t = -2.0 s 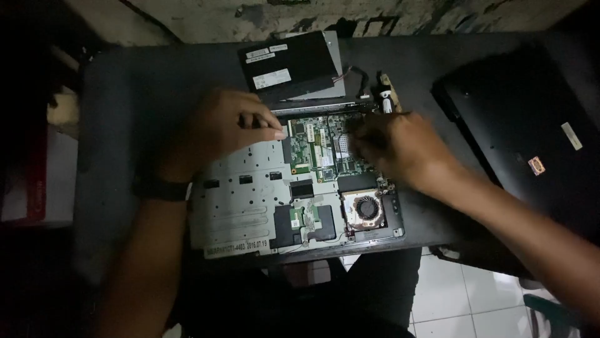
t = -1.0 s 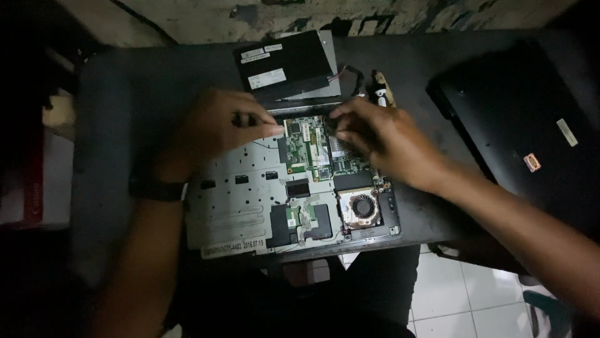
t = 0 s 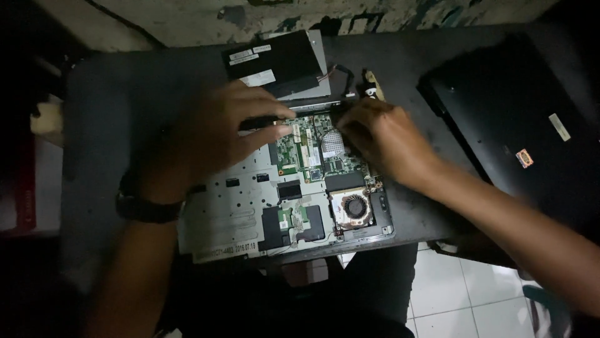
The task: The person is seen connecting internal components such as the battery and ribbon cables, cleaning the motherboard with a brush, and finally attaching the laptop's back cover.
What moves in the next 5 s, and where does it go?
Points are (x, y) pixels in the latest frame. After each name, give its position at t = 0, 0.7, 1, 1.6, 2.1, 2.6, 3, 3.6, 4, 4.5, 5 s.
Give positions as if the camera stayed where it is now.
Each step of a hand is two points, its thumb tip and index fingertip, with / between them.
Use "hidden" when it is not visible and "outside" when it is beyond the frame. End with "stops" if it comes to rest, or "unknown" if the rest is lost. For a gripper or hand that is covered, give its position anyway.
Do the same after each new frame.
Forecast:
left hand: (282, 133)/(289, 118) (319, 167)/(334, 129) (316, 163)/(327, 131) (314, 162)/(324, 135) (320, 152)/(321, 134) (324, 152)/(322, 134) (324, 153)/(322, 137) (328, 151)/(329, 133) (328, 154)/(331, 130) (330, 155)/(330, 130) (329, 159)/(331, 131)
right hand: (352, 135)/(338, 128) (350, 151)/(342, 129) (362, 162)/(342, 147) (384, 170)/(355, 135) (373, 164)/(349, 151) (378, 166)/(349, 149) (380, 167)/(350, 146) (387, 163)/(348, 154) (393, 161)/(345, 158) (391, 167)/(351, 146) (390, 163)/(355, 144)

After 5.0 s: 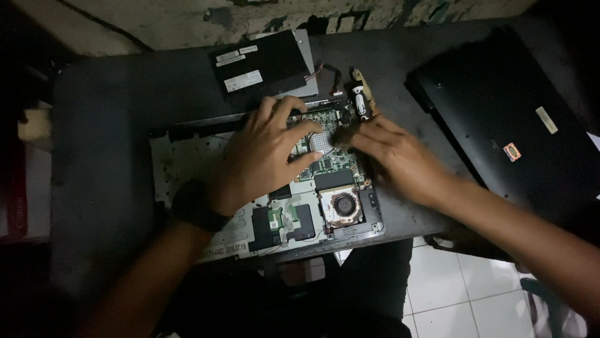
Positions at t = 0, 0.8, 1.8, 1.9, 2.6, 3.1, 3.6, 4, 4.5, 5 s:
left hand: (317, 157)/(318, 129) (317, 158)/(319, 129) (314, 160)/(320, 130) (313, 160)/(320, 130) (321, 154)/(317, 148) (319, 163)/(315, 154) (319, 160)/(314, 151) (318, 159)/(313, 149) (313, 159)/(310, 143) (149, 63)/(143, 59)
right hand: (379, 159)/(344, 142) (372, 169)/(342, 154) (380, 165)/(341, 146) (381, 165)/(341, 145) (379, 166)/(341, 152) (376, 164)/(338, 147) (381, 155)/(340, 149) (379, 159)/(341, 155) (370, 158)/(342, 143) (349, 132)/(334, 122)

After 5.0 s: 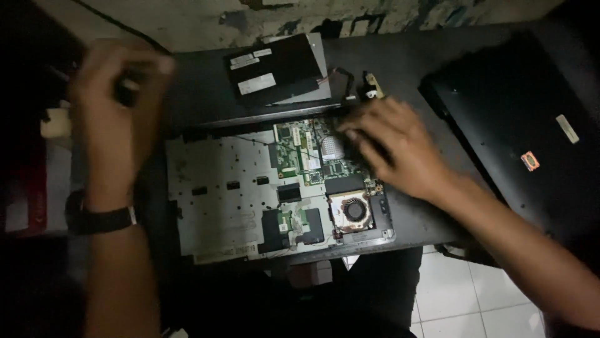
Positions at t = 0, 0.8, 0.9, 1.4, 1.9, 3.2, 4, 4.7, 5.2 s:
black laptop battery with cable: (273, 69) (268, 70) (268, 68) (279, 66) (300, 132) (228, 223) (225, 227) (227, 225) (228, 223)
left hand: (166, 71)/(161, 68) (120, 66)/(122, 66) (121, 68)/(120, 62) (130, 67)/(127, 63) (133, 73)/(132, 63) (139, 67)/(142, 65) stops
right hand: (360, 140)/(345, 130) (279, 95)/(283, 32) (278, 95)/(288, 23) (293, 54)/(296, 22) (274, 169)/(269, 155) (248, 267)/(262, 266) (259, 262)/(219, 264) (254, 265)/(214, 264) (259, 254)/(219, 264)

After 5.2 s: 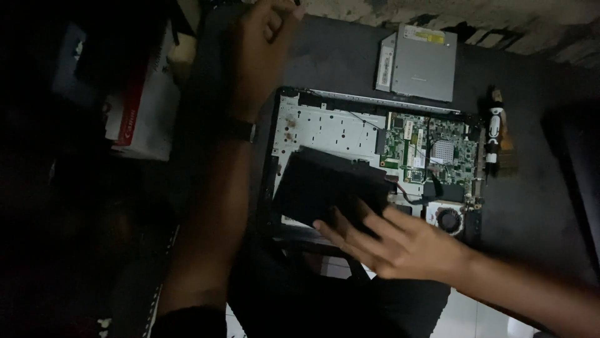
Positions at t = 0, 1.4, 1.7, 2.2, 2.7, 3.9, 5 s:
left hand: (298, 17)/(296, 12) (297, 15)/(294, 18) (300, 15)/(299, 12) (300, 17)/(298, 10) (298, 15)/(296, 9) (298, 16)/(288, 35) (301, 16)/(301, 14)
right hand: (352, 230)/(319, 227) (419, 195)/(344, 194) (371, 181)/(364, 149) (366, 180)/(365, 156) (388, 168)/(360, 152) (356, 185)/(337, 149) (369, 183)/(363, 152)

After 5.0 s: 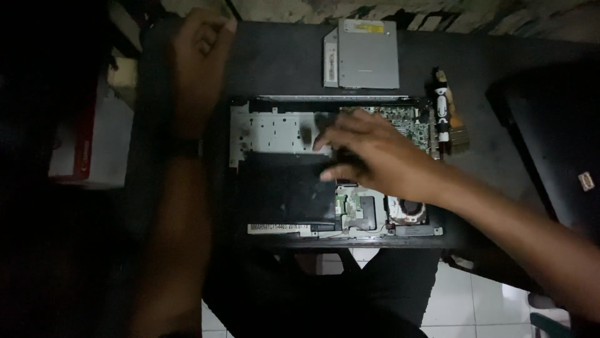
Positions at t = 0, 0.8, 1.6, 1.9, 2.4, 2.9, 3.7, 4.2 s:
left hand: (231, 28)/(232, 25) (339, 140)/(338, 135) (335, 156)/(345, 149) (337, 157)/(343, 152) (337, 156)/(344, 152) (337, 155)/(343, 154) (341, 159)/(342, 155) (345, 155)/(345, 153)
right hand: (326, 183)/(317, 152) (367, 151)/(370, 149) (351, 168)/(361, 155) (348, 168)/(360, 163) (348, 169)/(361, 161) (353, 166)/(362, 158) (366, 164)/(354, 153) (364, 163)/(357, 150)

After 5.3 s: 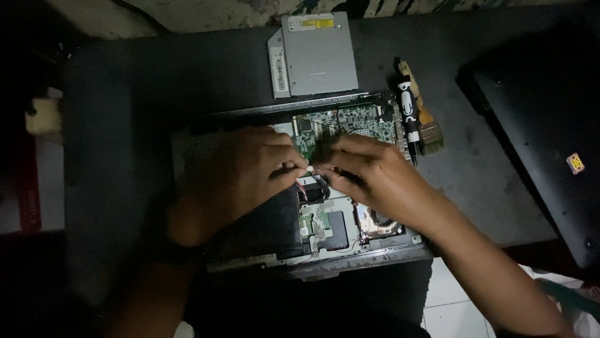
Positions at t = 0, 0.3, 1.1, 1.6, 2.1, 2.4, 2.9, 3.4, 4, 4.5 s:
left hand: (301, 178)/(303, 169) (301, 177)/(303, 169) (300, 185)/(301, 175) (297, 186)/(304, 170) (302, 183)/(306, 176) (296, 184)/(304, 172) (301, 180)/(302, 179) (300, 181)/(302, 175) (181, 63)/(180, 53) (183, 56)/(192, 64)
right hand: (326, 182)/(315, 166) (325, 180)/(315, 167) (322, 183)/(317, 169) (323, 182)/(318, 172) (324, 180)/(319, 172) (323, 183)/(317, 173) (322, 182)/(316, 172) (323, 182)/(316, 174) (442, 91)/(437, 78) (426, 66)/(429, 67)

